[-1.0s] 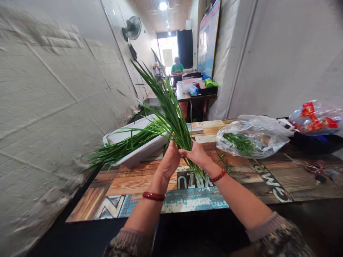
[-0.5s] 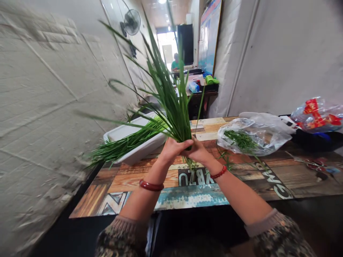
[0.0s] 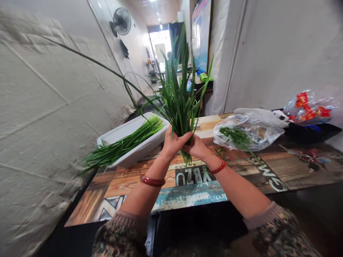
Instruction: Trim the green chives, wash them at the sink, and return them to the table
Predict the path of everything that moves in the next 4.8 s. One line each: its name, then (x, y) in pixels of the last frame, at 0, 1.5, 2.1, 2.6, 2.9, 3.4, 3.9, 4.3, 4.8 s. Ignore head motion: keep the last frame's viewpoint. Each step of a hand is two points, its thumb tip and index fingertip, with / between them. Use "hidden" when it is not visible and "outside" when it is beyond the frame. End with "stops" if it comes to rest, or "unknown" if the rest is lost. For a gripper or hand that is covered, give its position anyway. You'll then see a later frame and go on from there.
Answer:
bunch of green chives: (180, 114) (179, 124) (145, 157) (151, 166) (162, 164) (161, 163) (161, 159) (162, 161) (163, 163)
left hand: (193, 132)/(187, 125) (195, 148)/(191, 144) (169, 159)/(172, 159) (179, 152)/(181, 132) (208, 166)/(200, 140) (185, 154)/(187, 151) (187, 150)/(186, 152) (188, 153)/(188, 154) (188, 155)/(185, 143)
right hand: (178, 146)/(177, 139) (180, 155)/(179, 146) (186, 157)/(183, 154) (193, 155)/(191, 156) (193, 154)/(191, 154) (205, 133)/(203, 130) (199, 138)/(195, 137) (203, 136)/(201, 141) (189, 160)/(185, 150)

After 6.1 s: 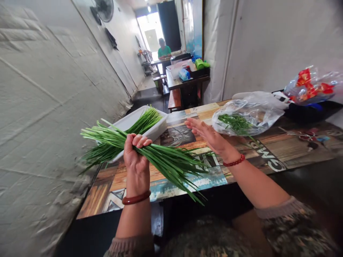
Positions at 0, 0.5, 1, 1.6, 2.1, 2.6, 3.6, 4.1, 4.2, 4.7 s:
bunch of green chives: (147, 150) (163, 147) (155, 144) (151, 138) (153, 141) (151, 146) (113, 129) (120, 138) (127, 133) (120, 138)
left hand: (131, 131)/(132, 139) (153, 129)/(152, 139) (146, 128)/(146, 136) (146, 129)/(145, 135) (145, 129)/(145, 137) (139, 132)/(140, 140) (137, 123)/(132, 116) (146, 130)/(139, 127) (146, 129)/(138, 126) (182, 153)/(182, 137)
right hand: (201, 123)/(187, 120) (191, 147)/(172, 144) (192, 173)/(195, 177) (205, 151)/(203, 151) (212, 140)/(212, 144) (224, 121)/(224, 117) (199, 157)/(203, 164) (199, 156)/(202, 162) (199, 154)/(202, 159) (225, 142)/(224, 133)

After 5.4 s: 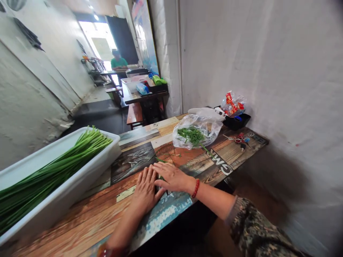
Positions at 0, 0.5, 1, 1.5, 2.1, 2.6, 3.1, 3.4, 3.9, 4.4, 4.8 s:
left hand: (164, 187)/(156, 169) (163, 188)/(156, 170) (164, 189)/(156, 171) (164, 191)/(156, 171) (165, 194)/(155, 173) (113, 175)/(120, 175) (109, 174)/(116, 174) (121, 173)/(124, 169) (122, 172)/(121, 167) (163, 186)/(154, 172) (147, 180)/(146, 166)
right hand: (154, 183)/(151, 168) (194, 144)/(190, 142) (197, 131)/(197, 131) (182, 161)/(181, 152) (156, 148)/(156, 141) (141, 143)/(142, 137) (132, 168)/(125, 168) (152, 147)/(153, 141) (153, 160)/(152, 154) (178, 168)/(175, 157) (172, 173)/(165, 163)

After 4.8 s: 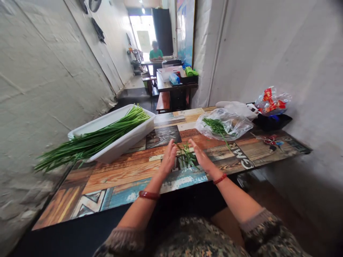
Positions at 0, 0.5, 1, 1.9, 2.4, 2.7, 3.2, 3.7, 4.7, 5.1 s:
small pile of chive trimmings: (185, 155) (185, 154) (187, 154) (181, 156) (180, 162) (184, 160) (184, 160) (184, 160) (177, 160) (180, 157)
left hand: (175, 147)/(174, 139) (160, 170)/(153, 157) (163, 172)/(155, 158) (170, 176)/(164, 160) (170, 180)/(163, 162) (156, 179)/(149, 161) (148, 178)/(138, 165) (172, 150)/(168, 141) (175, 166)/(179, 159) (174, 160)/(175, 155)
right hand: (195, 148)/(190, 139) (187, 162)/(189, 148) (199, 163)/(198, 150) (181, 154)/(179, 144) (177, 155)/(173, 147) (200, 154)/(201, 144) (197, 153)/(198, 143) (197, 167)/(198, 149) (177, 165)/(173, 155) (179, 156)/(183, 156)

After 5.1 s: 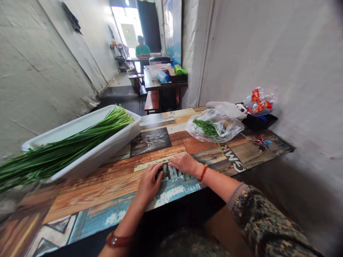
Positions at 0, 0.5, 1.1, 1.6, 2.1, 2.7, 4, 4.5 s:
small pile of chive trimmings: (170, 165) (208, 123) hidden hidden hidden hidden hidden hidden
right hand: (169, 164)/(173, 163) (204, 116)/(206, 114) (179, 172)/(176, 162) (192, 144)/(188, 145) (186, 160)/(183, 160) (198, 137)/(194, 136) (176, 174)/(172, 162) (202, 144)/(200, 137)

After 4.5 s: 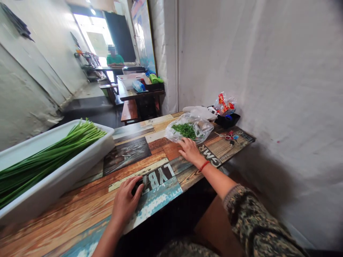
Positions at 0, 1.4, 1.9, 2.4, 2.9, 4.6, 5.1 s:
bunch of green chives: (51, 158) (51, 158) (51, 158) (51, 158) (51, 158) outside hidden
white plastic tray: (56, 168) (56, 168) (56, 168) (56, 168) (56, 168) (25, 161) hidden
clear plastic bag of scraps: (189, 129) (138, 180) (137, 198) (104, 224) (164, 163) (155, 153) (144, 156)
left hand: (143, 184)/(143, 178) (106, 194)/(108, 186) (116, 228)/(123, 217) outside outside (4, 223)/(9, 216) unknown
right hand: (181, 149)/(178, 143) (159, 195)/(154, 170) (137, 221)/(128, 212) (129, 253)/(98, 255) (182, 178)/(173, 172) (157, 161)/(154, 155) (156, 162)/(151, 155)

